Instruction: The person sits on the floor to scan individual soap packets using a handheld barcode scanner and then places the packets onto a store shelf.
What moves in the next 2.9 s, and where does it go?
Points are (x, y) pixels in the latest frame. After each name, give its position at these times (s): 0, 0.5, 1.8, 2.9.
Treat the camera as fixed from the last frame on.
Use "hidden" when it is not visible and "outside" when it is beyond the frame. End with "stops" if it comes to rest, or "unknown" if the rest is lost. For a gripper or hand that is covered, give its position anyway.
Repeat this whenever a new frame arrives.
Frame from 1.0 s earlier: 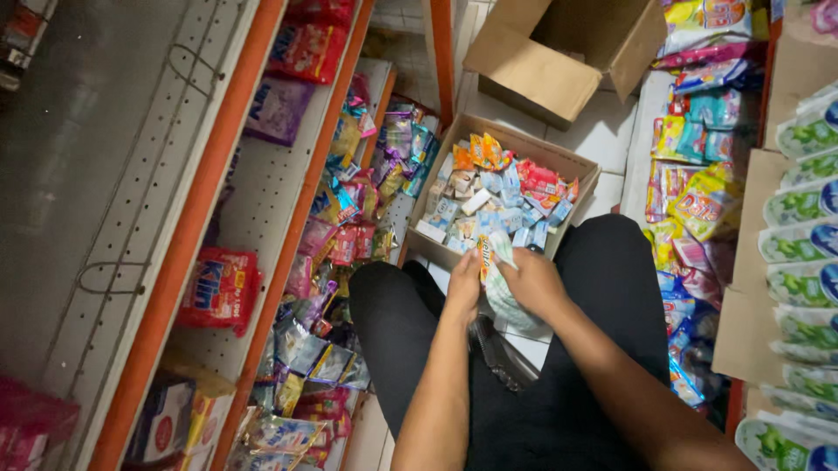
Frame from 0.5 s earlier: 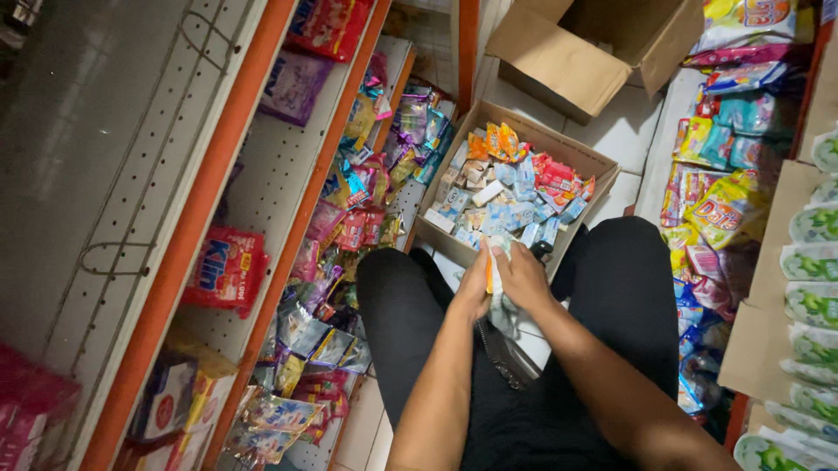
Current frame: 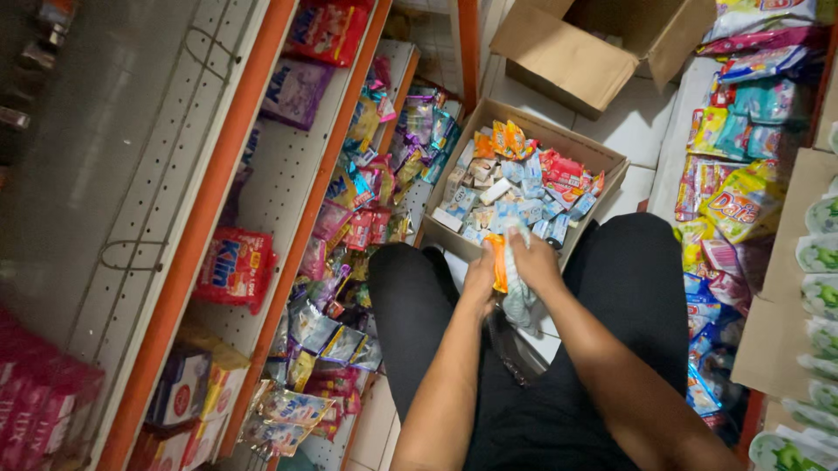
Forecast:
orange soap packet: (498, 262) (484, 250) (494, 249) (500, 242)

